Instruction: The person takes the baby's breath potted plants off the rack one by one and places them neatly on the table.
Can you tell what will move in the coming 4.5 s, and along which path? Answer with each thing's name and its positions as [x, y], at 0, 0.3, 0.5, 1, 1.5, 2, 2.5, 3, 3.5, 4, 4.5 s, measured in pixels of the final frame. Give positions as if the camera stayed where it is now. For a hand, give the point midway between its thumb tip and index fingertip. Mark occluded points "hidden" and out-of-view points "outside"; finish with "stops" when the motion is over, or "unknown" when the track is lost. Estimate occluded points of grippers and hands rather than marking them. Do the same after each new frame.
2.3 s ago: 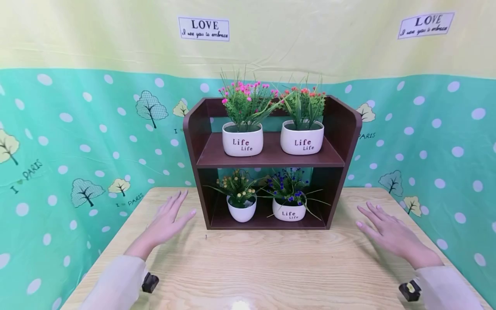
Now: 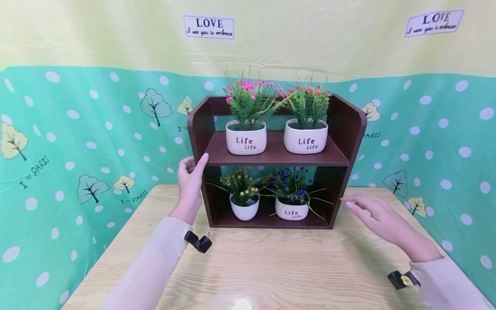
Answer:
right hand: [344, 203] [339, 194] [335, 186] [327, 164] [320, 142] [318, 127] [316, 122] [311, 127] [313, 128] [314, 129] [317, 134]

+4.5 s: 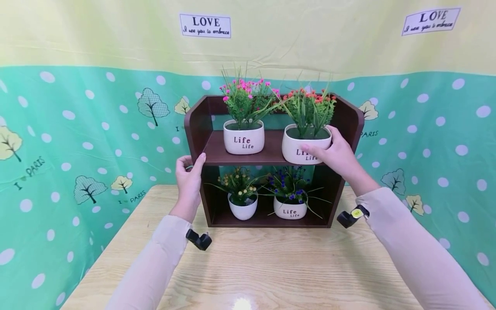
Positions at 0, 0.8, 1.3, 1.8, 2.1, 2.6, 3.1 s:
white oval pot with orange-red flowers: [308, 132] [316, 140] [330, 150] [353, 161] [368, 168] [393, 181] [402, 199]
right hand: [314, 133] [325, 144] [336, 157] [360, 167] [374, 174] [395, 189] [408, 201]

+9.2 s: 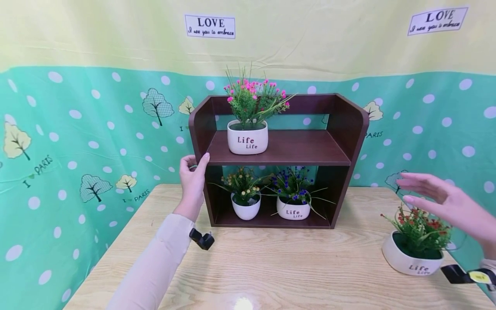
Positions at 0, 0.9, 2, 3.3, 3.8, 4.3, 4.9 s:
right hand: [403, 187] [355, 173] [301, 153] [261, 127] [256, 125] [253, 126] [251, 127]

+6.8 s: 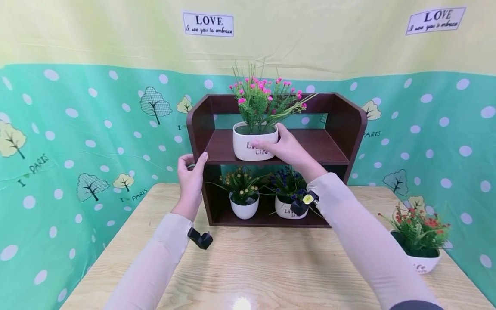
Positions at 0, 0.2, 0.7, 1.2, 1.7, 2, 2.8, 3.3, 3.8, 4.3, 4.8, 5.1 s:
white oval pot with pink flowers: [257, 124] [260, 124] [268, 129] [280, 135] [292, 147] [300, 152] [330, 171] [349, 184] [360, 197] [361, 213] [359, 222] [356, 227]
right hand: [259, 137] [263, 139] [272, 146] [282, 150] [292, 162] [300, 170] [329, 190] [349, 198] [362, 210] [363, 224] [365, 239] [365, 239]

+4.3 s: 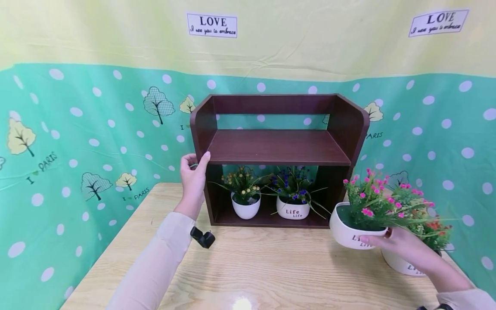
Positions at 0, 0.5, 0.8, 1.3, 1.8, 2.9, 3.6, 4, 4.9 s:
white oval pot with pink flowers: [363, 214] [360, 223] [358, 228] [355, 234] [356, 236] hidden [355, 235] stops
right hand: [365, 224] [367, 240] [367, 240] [365, 250] [365, 257] unknown

